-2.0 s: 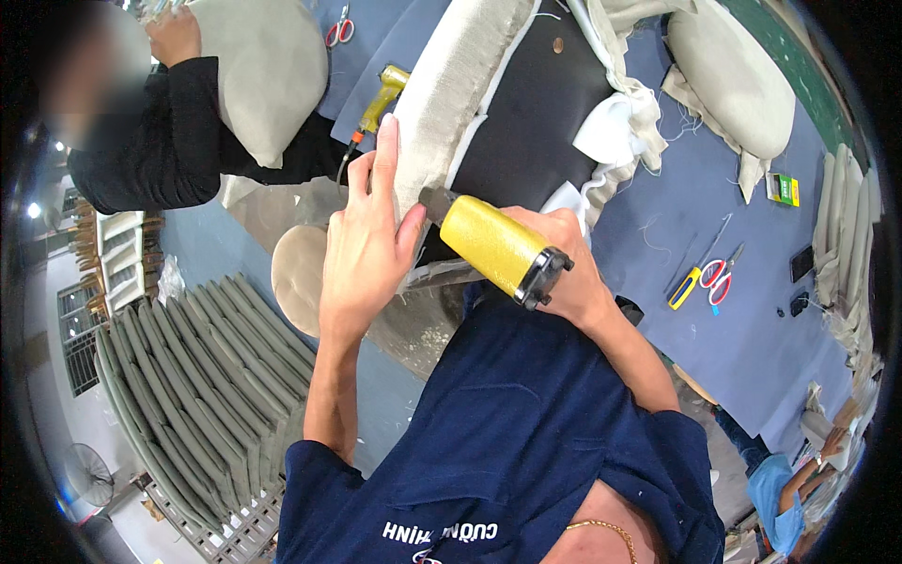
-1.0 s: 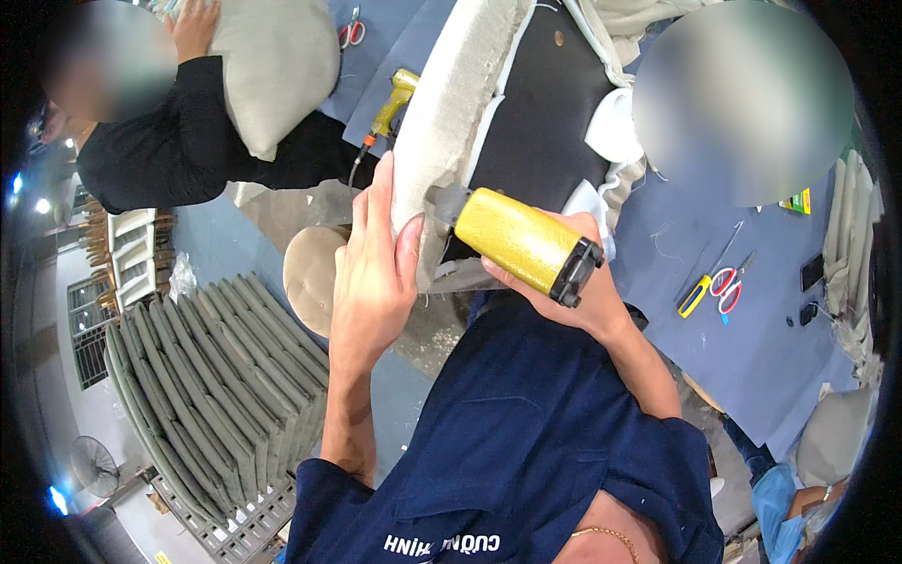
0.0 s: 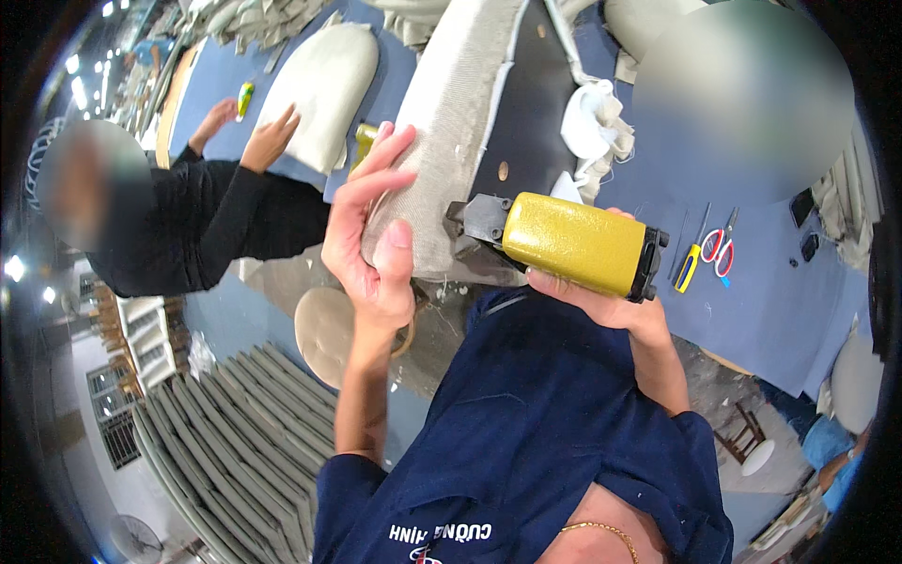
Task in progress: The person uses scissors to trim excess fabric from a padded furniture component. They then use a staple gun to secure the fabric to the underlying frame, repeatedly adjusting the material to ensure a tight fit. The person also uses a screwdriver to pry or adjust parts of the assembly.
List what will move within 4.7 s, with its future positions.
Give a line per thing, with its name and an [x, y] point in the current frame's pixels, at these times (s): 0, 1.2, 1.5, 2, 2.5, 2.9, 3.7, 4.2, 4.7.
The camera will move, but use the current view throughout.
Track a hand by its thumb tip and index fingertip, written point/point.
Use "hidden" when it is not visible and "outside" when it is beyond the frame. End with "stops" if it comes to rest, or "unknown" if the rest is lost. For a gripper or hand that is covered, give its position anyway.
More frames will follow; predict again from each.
yellow pneumatic staple gun: [564, 248] [701, 219] [717, 265] [716, 278] stops
beige padded chair seat with black underside: [486, 148] [636, 122] [660, 117] [555, 98] [633, 135] [714, 140] [667, 136] [662, 153] [648, 151]
left hand: [409, 227]/[400, 169] [528, 244]/[520, 144] [566, 210]/[544, 128] [496, 167]/[407, 109] [570, 128]/[507, 20] [681, 148]/[682, 18] [658, 169]/[638, 57] [726, 1]/outside [710, 3]/outside
right hand: [527, 288]/[529, 244] [672, 232]/[688, 219] [699, 257]/[717, 261] [703, 257]/[711, 260] unknown

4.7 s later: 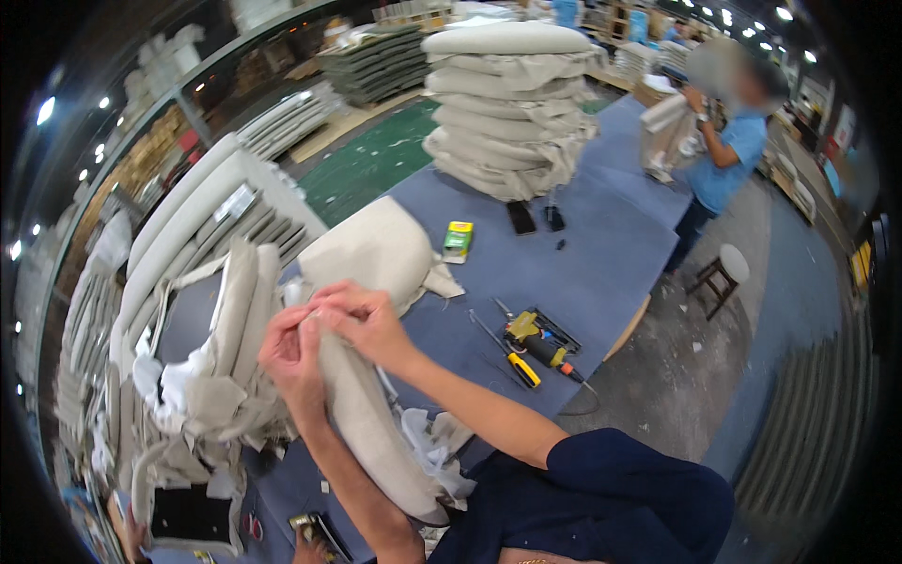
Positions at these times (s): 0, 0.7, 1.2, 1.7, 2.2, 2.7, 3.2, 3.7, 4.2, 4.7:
yellow pneumatic staple gun: [544, 343] [544, 343] [544, 343] [544, 343] [543, 330] [551, 309] [456, 336] [423, 381] [442, 383] [552, 326]
beige padded chair seat with black underside: [378, 423] [369, 426] [352, 448] [341, 444] [348, 453] [362, 456] [378, 433] [380, 438] [363, 440] [343, 529]
left hand: [316, 317]/[314, 309] [337, 349]/[316, 328] [324, 393]/[338, 344] [305, 432]/[303, 337] [335, 420]/[311, 333] [360, 412]/[327, 318] [376, 396]/[343, 304] [378, 394]/[345, 305] [362, 415]/[323, 328] [304, 441]/[283, 442]
right hand: [330, 309]/[318, 297] [322, 325]/[306, 331] [316, 410]/[287, 375] [378, 437]/[355, 379] [540, 349]/[546, 315] [542, 304]/[540, 298] [481, 354]/[487, 316] [482, 396]/[446, 356] [497, 376]/[468, 344] [555, 327]/[551, 305]

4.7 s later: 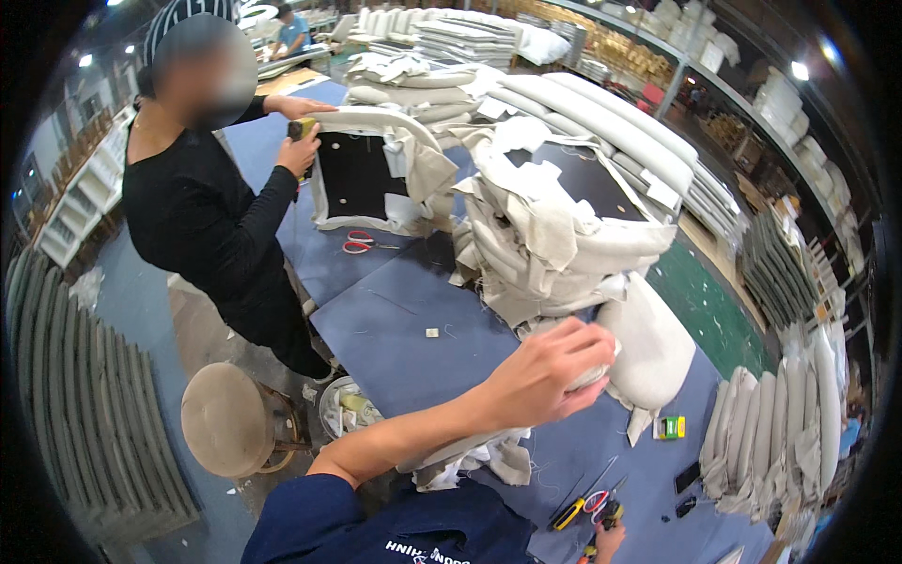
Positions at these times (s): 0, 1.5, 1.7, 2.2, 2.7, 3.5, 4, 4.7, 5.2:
beige padded chair seat with black underside: [493, 423] [497, 402] [504, 399] [499, 398] [508, 413] [540, 382] [528, 381] [529, 390] [527, 395]
yellow-handled screwdriver: [578, 503] [578, 503] [578, 503] [578, 503] [578, 503] [578, 503] [585, 496] [567, 423] [551, 441]
left hand: [600, 382]/[604, 364] [351, 280]/[409, 303] [361, 275]/[424, 303] [356, 291]/[450, 315] [364, 324]/[444, 371] [529, 324]/[541, 260] [512, 329]/[524, 269] [518, 344]/[520, 274] [515, 344]/[525, 277]
right hand: [596, 526]/[615, 519] [607, 399]/[590, 380] [605, 399]/[590, 382] [607, 402]/[591, 386] [607, 401]/[592, 387] [552, 505]/[571, 499] [568, 513]/[585, 507] [533, 459]/[544, 437] [513, 468]/[538, 449]

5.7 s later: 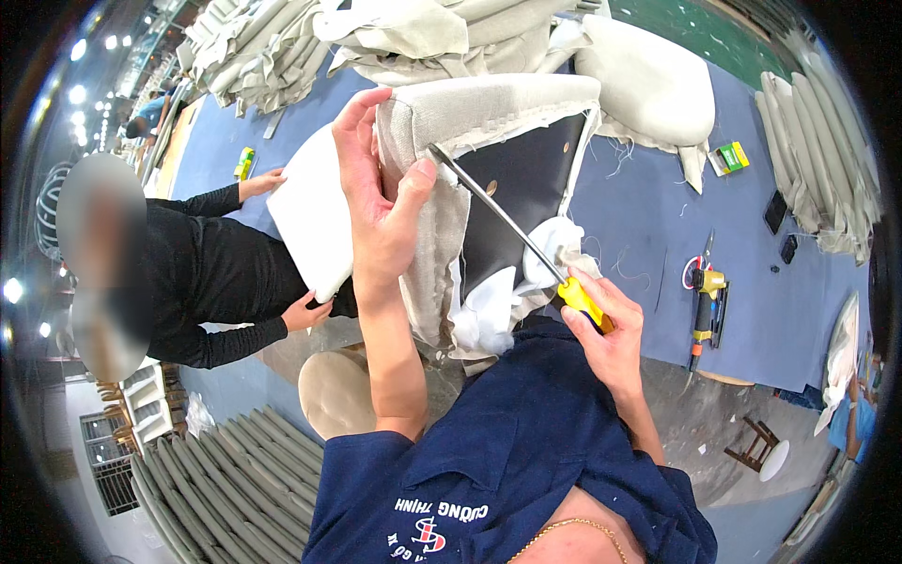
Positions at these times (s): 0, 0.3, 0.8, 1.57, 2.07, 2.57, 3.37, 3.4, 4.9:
yellow pneumatic staple gun: [708, 306] [708, 306] [708, 306] [708, 306] [708, 306] [708, 306] [708, 306] [708, 306] [669, 275]
beige padded chair seat with black underside: [486, 209] [514, 210] [546, 224] [528, 248] [499, 248] [495, 226] [415, 286] [412, 287] [497, 192]
yellow-handled screwdriver: [550, 266] [533, 293] [555, 329] [558, 335] [548, 353] [542, 350] [647, 289] [653, 283] [652, 275]
left hand: [432, 160]/[382, 88] [482, 170]/[435, 82] [526, 187]/[483, 85] [294, 186]/[503, 231] [288, 255]/[532, 224] [297, 250]/[548, 175] [252, 259]/[458, 312] [257, 253]/[461, 310] [394, 130]/[408, 110]
right hand: [564, 313]/[570, 271] [521, 335]/[510, 329] [539, 349]/[510, 358] [568, 338]/[540, 336] [562, 339]/[533, 378] [537, 339]/[532, 389] [655, 273]/[632, 300] [663, 269]/[639, 287] [670, 259]/[670, 260]

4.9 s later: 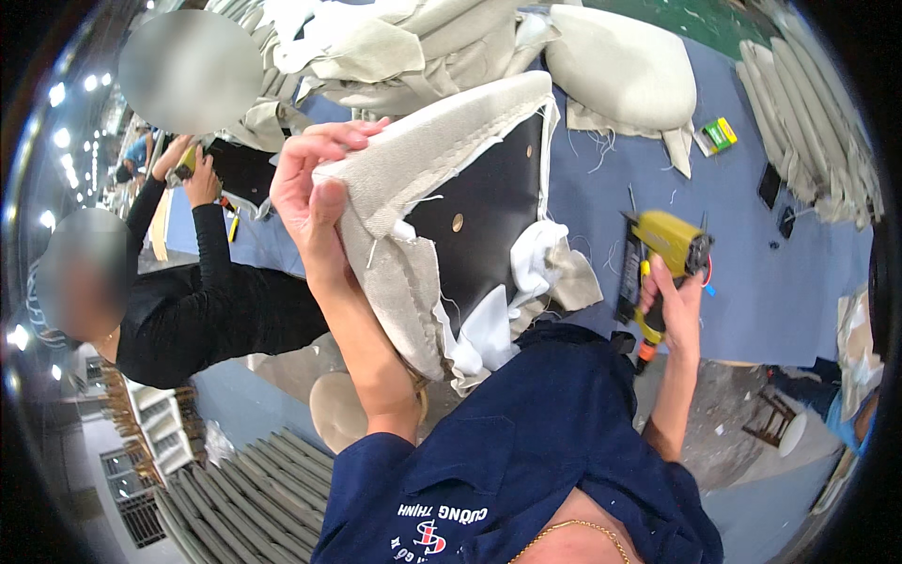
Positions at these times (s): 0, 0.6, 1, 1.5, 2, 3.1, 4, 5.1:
yellow pneumatic staple gun: [660, 271] [547, 252] [576, 238] [708, 255] [697, 273] stops
beige padded chair seat with black underside: [448, 226] [452, 227] [466, 222] [524, 231] [496, 206] [650, 211] [560, 221] [591, 177]
left hand: [331, 184]/[351, 152] [366, 175]/[378, 144] [404, 146]/[415, 122] [531, 198]/[519, 73] [434, 277]/[369, 214] [490, 201]/[483, 192] [562, 83]/[548, 34] [620, 78]/[617, 35]
right hand: [657, 256]/[658, 257] [539, 270]/[521, 267] [572, 254]/[528, 247] [679, 269]/[668, 236] [687, 267]/[694, 261] [712, 215]/[737, 196] [589, 197]/[609, 128] [592, 51]/[576, 21]

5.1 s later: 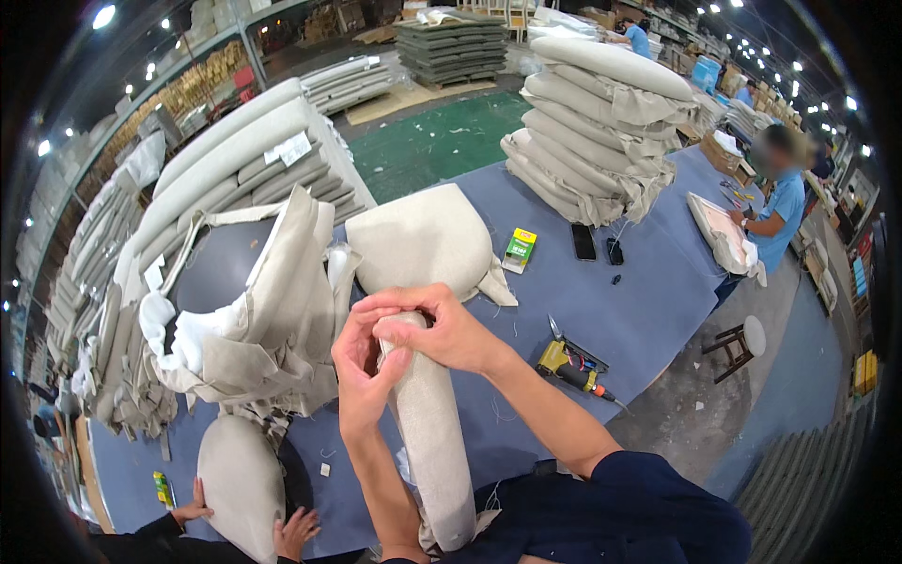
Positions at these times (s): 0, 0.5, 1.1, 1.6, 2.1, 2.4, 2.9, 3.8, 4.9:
yellow pneumatic staple gun: [572, 367] [572, 367] [567, 361] [585, 346] [580, 343] [526, 383] [513, 400] [586, 365] [582, 382]
beige padded chair seat with black underside: [430, 430] [448, 439] [453, 431] [437, 438] [464, 439] [460, 448] [461, 449] [334, 498] [393, 462]
left hand: [410, 349]/[393, 307] [424, 342]/[411, 309] [472, 367]/[453, 294] [433, 377]/[407, 304] [464, 373]/[439, 298] [468, 377]/[447, 296] [464, 388]/[446, 300] [315, 516]/[261, 493] [341, 534]/[326, 533]
right hand: [383, 336]/[361, 313] [412, 373]/[404, 287] [558, 373]/[568, 343] [573, 338]/[572, 329] [562, 341]/[556, 316] [551, 379]/[540, 347] [555, 384]/[545, 343] [584, 360]/[586, 348] [502, 388]/[484, 385]

